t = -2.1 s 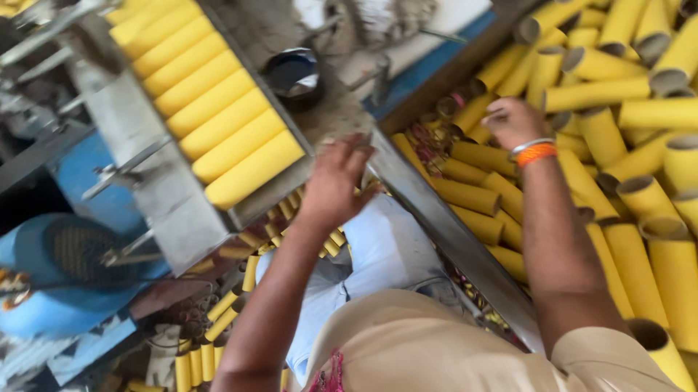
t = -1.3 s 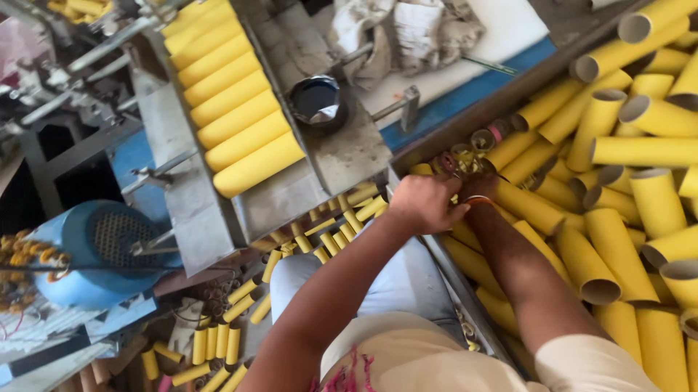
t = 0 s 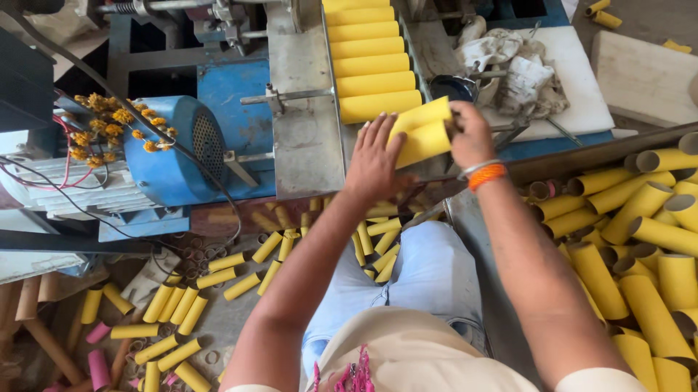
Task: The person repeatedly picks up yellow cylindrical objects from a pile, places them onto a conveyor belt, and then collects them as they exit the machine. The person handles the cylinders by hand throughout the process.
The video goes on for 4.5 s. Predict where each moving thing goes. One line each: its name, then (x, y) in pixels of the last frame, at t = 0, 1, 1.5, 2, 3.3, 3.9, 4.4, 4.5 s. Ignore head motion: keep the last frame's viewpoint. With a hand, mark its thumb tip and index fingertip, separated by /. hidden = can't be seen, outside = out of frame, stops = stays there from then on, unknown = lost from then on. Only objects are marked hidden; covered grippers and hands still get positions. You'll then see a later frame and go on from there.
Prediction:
pair of yellow cardboard tubes: (420, 131) (377, 129) (376, 131) (367, 54) stops
pair of yellow cardboard tubes: hidden hidden hidden hidden (571, 124) (385, 139) (387, 121) (385, 88)
left hand: (415, 174)/(401, 132) (400, 132)/(402, 96) (382, 155)/(385, 112) (453, 223)/(459, 186) (431, 210)/(426, 169) (383, 171)/(380, 133) (432, 194)/(435, 151) (447, 209)/(453, 170)
right hand: (448, 124)/(450, 104) (584, 178)/(586, 171) (568, 207)/(572, 200) (555, 308)/(526, 267) (613, 145)/(609, 134) (516, 145)/(513, 125) (552, 264)/(552, 243) (534, 270)/(533, 253)

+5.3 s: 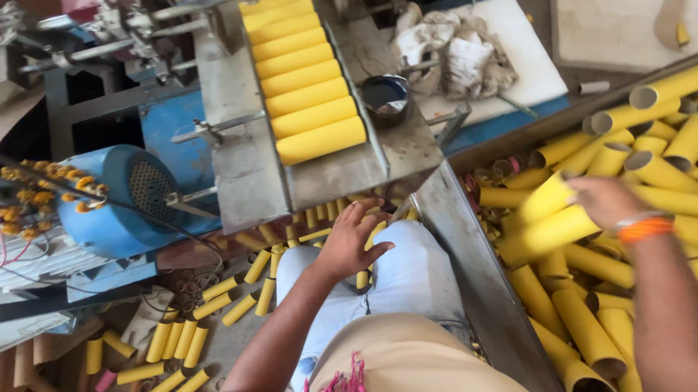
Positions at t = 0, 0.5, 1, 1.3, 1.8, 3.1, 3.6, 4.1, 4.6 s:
pair of yellow cardboard tubes: (549, 221) (391, 133) (320, 143) (287, 82) stops
pair of yellow cardboard tubes: hidden hidden hidden hidden hidden (504, 120) (307, 134) (299, 107) (299, 107)
left hand: (391, 247)/(387, 217) (356, 195)/(339, 160) (332, 164)/(328, 134) (458, 230)/(463, 195) (463, 251)/(476, 223) (405, 218)/(391, 177) (321, 171)/(306, 136) (438, 206)/(442, 172) (489, 239)/(483, 217)
right hand: (571, 202)/(567, 188) (440, 125)/(435, 109) (494, 156)/(493, 148) (492, 216)/(491, 194) (448, 204)/(442, 185) (564, 116)/(578, 80) (339, 118)/(339, 106) (532, 195)/(537, 190) (494, 223)/(523, 192)

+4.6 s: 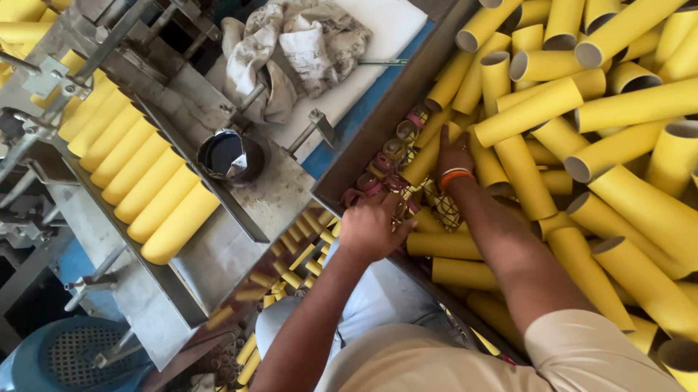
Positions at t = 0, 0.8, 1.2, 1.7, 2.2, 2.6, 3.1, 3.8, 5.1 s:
yellow cardboard tube: hidden (430, 137) (285, 248) (206, 221) (163, 206) stops
yellow cardboard tube: hidden (443, 176) (315, 310) (237, 250) (207, 241) (176, 221) stops
pair of yellow cardboard tubes: hidden hidden hidden hidden hidden hidden hidden (447, 129) (197, 231)
left hand: (413, 224)/(398, 201) (415, 217)/(401, 175) (314, 258)/(274, 189) (221, 226)/(194, 204) (240, 242)/(203, 213) (276, 233)/(258, 210) (412, 194)/(398, 187) (378, 243)/(343, 199) (219, 251)/(186, 236)
right hand: (438, 169)/(448, 123) (449, 119)/(460, 97) (331, 221)/(313, 194) (252, 186)/(252, 180) (302, 144)/(301, 129) (478, 133)/(483, 121) (417, 168)/(403, 145) (498, 109)/(484, 94) (303, 172)/(297, 159)

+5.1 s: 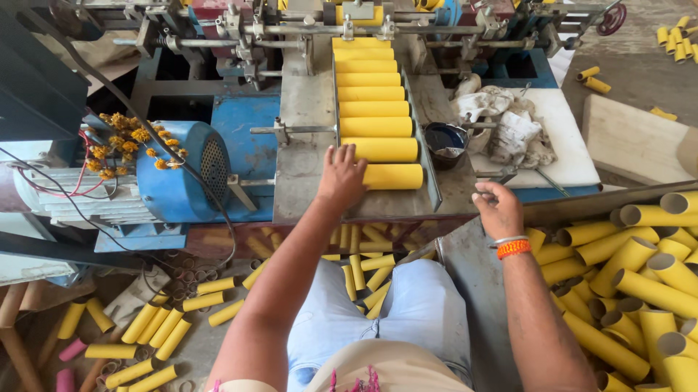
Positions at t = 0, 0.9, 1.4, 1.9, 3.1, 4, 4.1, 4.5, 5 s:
pair of yellow cardboard tubes: (382, 163) (373, 91) (373, 91) (373, 91) (373, 91) (373, 91) (373, 91) (373, 91) hidden
pair of yellow cardboard tubes: hidden hidden hidden hidden (374, 140) (370, 115) stops
pair of yellow cardboard tubes: hidden hidden hidden hidden hidden (608, 239) (610, 237) (582, 184) (377, 154)
left hand: (368, 188)/(362, 159) (224, 159)/(200, 144) (497, 306)/(510, 281) (526, 304)/(539, 274) (366, 167)/(374, 133) (533, 276)/(530, 254) (536, 277)/(537, 247) (528, 256)/(538, 191) (371, 184)/(369, 147)
right hand: (475, 195)/(478, 184) (491, 207)/(493, 197) (511, 316)/(518, 287) (507, 274)/(515, 257) (520, 289)/(532, 275) (581, 249)/(587, 246) (566, 249)/(567, 248) (614, 197)/(631, 182) (437, 159)/(443, 150)

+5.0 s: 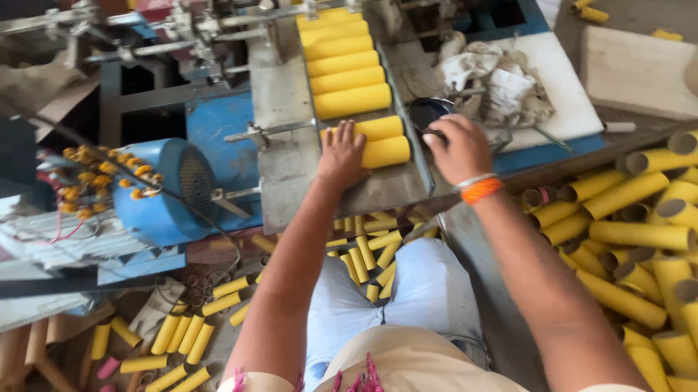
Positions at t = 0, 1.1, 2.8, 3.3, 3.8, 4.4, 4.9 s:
pair of yellow cardboard tubes: (369, 143) (347, 96) (347, 96) (347, 96) (347, 96) hidden hidden
pair of yellow cardboard tubes: hidden (563, 275) (390, 135) (350, 116) (344, 99) stops
pair of yellow cardboard tubes: hidden hidden (616, 216) (361, 162) (361, 140) stops
left hand: (369, 173)/(360, 136) (552, 318)/(560, 309) (336, 139)/(348, 130) (310, 123)/(317, 111) (326, 128)/(338, 112) (511, 219)/(515, 214) (516, 204)/(521, 199)
right hand: (432, 140)/(437, 129) outside (681, 236)/(697, 206) (403, 137)/(403, 125) (556, 191)/(561, 179) (570, 272)/(589, 251) (599, 251)/(605, 247)

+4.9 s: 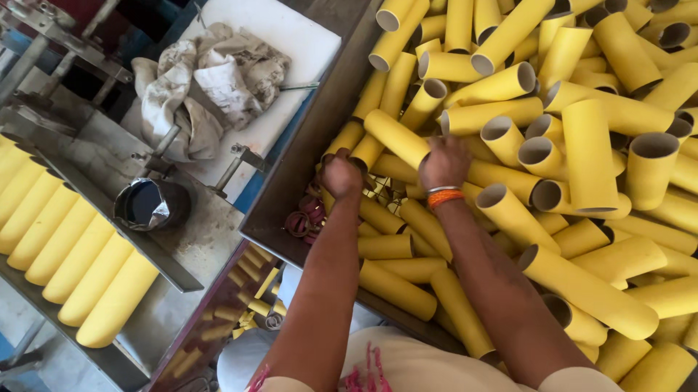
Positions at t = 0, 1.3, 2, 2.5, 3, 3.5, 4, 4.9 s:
pair of yellow cardboard tubes: (358, 144) (135, 290) outside stops
pair of yellow cardboard tubes: (400, 138) (271, 239) (272, 254) (245, 264) (183, 287) (190, 276) (165, 286) (124, 300)
left hand: (347, 160)/(347, 152) (119, 318)/(84, 308) unknown
right hand: (428, 152)/(430, 145) (312, 205)/(305, 184) (313, 220)/(305, 198) (275, 232)/(269, 210) (214, 247)/(197, 231) (208, 240)/(191, 222) (240, 232)/(221, 225) (360, 164)/(348, 152)

